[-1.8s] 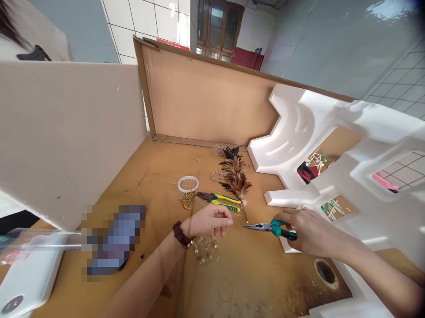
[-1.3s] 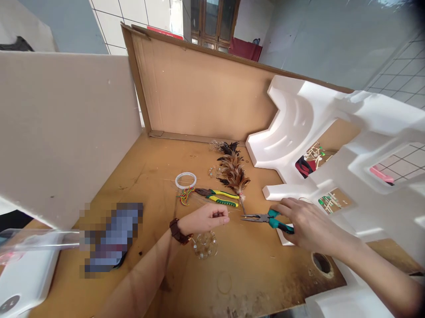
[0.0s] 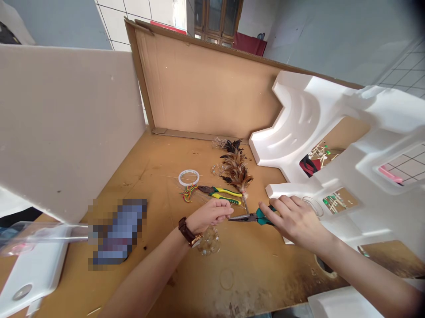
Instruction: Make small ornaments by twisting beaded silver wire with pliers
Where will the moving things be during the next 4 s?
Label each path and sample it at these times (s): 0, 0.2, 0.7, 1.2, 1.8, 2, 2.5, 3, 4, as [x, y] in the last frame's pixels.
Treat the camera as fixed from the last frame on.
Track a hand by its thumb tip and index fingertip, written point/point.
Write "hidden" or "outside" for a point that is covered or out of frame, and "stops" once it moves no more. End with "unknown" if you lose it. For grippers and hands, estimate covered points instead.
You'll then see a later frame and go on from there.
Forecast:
teal-handled needle-nose pliers: [259, 217] [259, 218] [262, 226] [253, 237] [250, 229] stops
beaded silver wire ornament: [209, 239] [209, 240] [216, 246] [207, 246] [208, 240] [208, 241] [208, 242] [208, 238] [207, 243]
left hand: [237, 210]/[226, 216] [237, 209]/[228, 216] [235, 218]/[229, 228] [235, 216]/[230, 223] [223, 210]/[220, 214] [222, 212]/[219, 215] [214, 218]/[211, 219] [206, 223]/[203, 229] [210, 225]/[206, 231]
right hand: [277, 212]/[260, 205] [277, 213]/[262, 207] [282, 238]/[265, 226] [258, 242]/[258, 237] [248, 212]/[242, 211] [226, 216]/[222, 214] [220, 217]/[218, 216] [218, 221]/[216, 224] [215, 230]/[213, 236]

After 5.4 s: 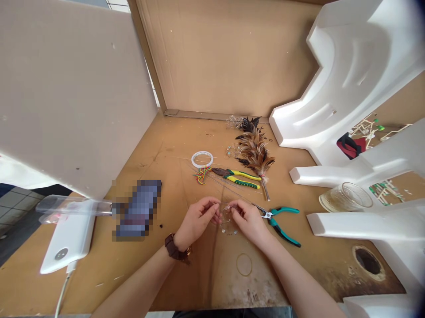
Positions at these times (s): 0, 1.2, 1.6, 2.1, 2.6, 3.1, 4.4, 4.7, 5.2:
beaded silver wire ornament: [227, 220] [226, 227] [224, 229] [224, 228] [220, 231] [224, 246] [222, 245] [221, 255] [215, 256]
left hand: [220, 206]/[220, 205] [223, 210]/[222, 214] [223, 208]/[224, 215] [221, 204]/[223, 212] [219, 205]/[224, 213] [224, 221]/[229, 231] [224, 218]/[229, 227] [220, 218]/[226, 227] [219, 217]/[223, 228]
right hand: [234, 210]/[228, 209] [234, 218]/[226, 217] [233, 219]/[225, 219] [230, 218]/[224, 221] [232, 215]/[227, 214] [261, 231]/[254, 226] [234, 242]/[229, 233] [269, 231]/[264, 218] [284, 231]/[280, 218]

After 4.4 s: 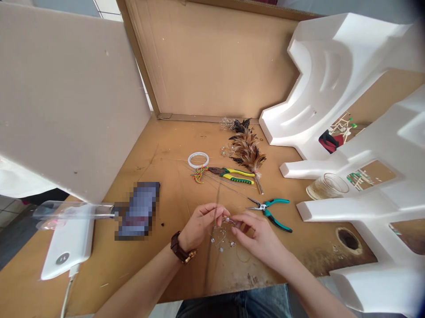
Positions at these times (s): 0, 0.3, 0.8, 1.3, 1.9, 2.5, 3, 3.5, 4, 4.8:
teal-handled needle-nose pliers: [268, 209] [268, 209] [267, 210] [267, 223] [262, 223] [262, 225] [262, 227] [262, 226] [263, 230] [265, 235]
beaded silver wire ornament: [223, 232] [223, 240] [217, 240] [221, 234] [221, 237] [221, 238] [220, 240] [221, 238] [222, 238] [220, 243]
right hand: [234, 230]/[229, 222] [263, 218]/[258, 208] [277, 219]/[273, 209] [282, 233]/[273, 219] [277, 232]/[271, 219] [277, 234]/[272, 225] [278, 236]/[270, 222] [277, 236]/[272, 221] [278, 239]/[274, 227] [285, 249]/[275, 243]

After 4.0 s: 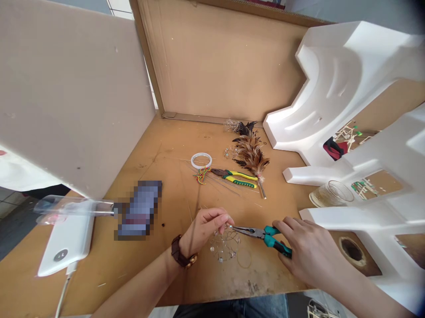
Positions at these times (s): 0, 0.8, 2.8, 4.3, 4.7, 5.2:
teal-handled needle-nose pliers: [267, 236] [269, 242] [281, 248] [262, 242] [260, 246] [267, 235]
beaded silver wire ornament: [224, 243] [223, 248] [226, 247] hidden [224, 257] [234, 219]
left hand: [227, 216]/[232, 227] [227, 212]/[230, 224] [219, 234]/[238, 224] unknown
right hand: [282, 246]/[278, 234] [289, 257]/[278, 250] [300, 266]/[281, 250] [276, 248]/[268, 233] [276, 251]/[267, 237] [280, 245]/[274, 230]

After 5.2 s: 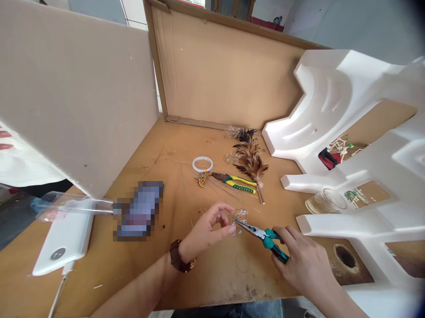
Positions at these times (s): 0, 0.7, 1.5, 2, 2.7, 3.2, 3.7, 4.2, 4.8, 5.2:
teal-handled needle-nose pliers: [266, 238] [257, 239] [272, 239] [269, 238] [270, 240] [271, 241] [280, 225] [262, 222] [271, 213] [271, 213]
beaded silver wire ornament: [234, 222] [229, 229] [231, 248] [230, 246] [230, 246] [231, 246] [230, 242] [230, 242] [230, 224] [230, 226]
left hand: [234, 228]/[234, 213] [225, 210]/[228, 224] [232, 218]/[229, 235] [234, 220]/[230, 237] [233, 220]/[229, 237] [235, 220]/[230, 237] [231, 215]/[229, 230] [233, 215]/[231, 230] [226, 206]/[230, 213] [228, 212]/[232, 218]
right hand: [278, 249]/[273, 234] [267, 250]/[262, 235] [285, 249]/[275, 230] [281, 246]/[271, 227] [282, 246]/[274, 229] [283, 246]/[276, 232] [289, 235]/[282, 220] [264, 228]/[267, 216] [238, 213]/[236, 215] [236, 213]/[233, 216]

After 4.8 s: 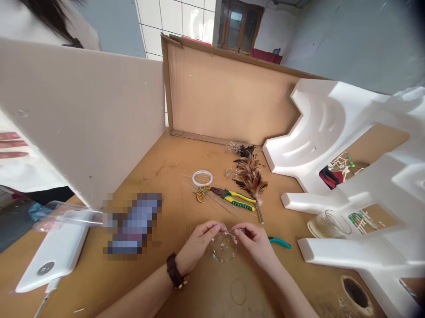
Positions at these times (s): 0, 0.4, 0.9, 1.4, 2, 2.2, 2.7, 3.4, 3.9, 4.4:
left hand: [221, 225]/[226, 232] [224, 231]/[228, 239] [223, 233]/[230, 234] [222, 234]/[225, 234] [217, 227]/[222, 232] [220, 233]/[222, 236] [221, 233]/[210, 246] [221, 232]/[209, 242] [227, 242]/[218, 256] [226, 241]/[220, 253]
right hand: [234, 233]/[232, 235] [232, 233]/[230, 236] [232, 238]/[226, 238] [234, 236]/[231, 236] [234, 242]/[232, 235] [235, 243]/[230, 238] [232, 240]/[229, 234] [236, 233]/[231, 229] [238, 197]/[236, 199] [219, 195]/[217, 197]

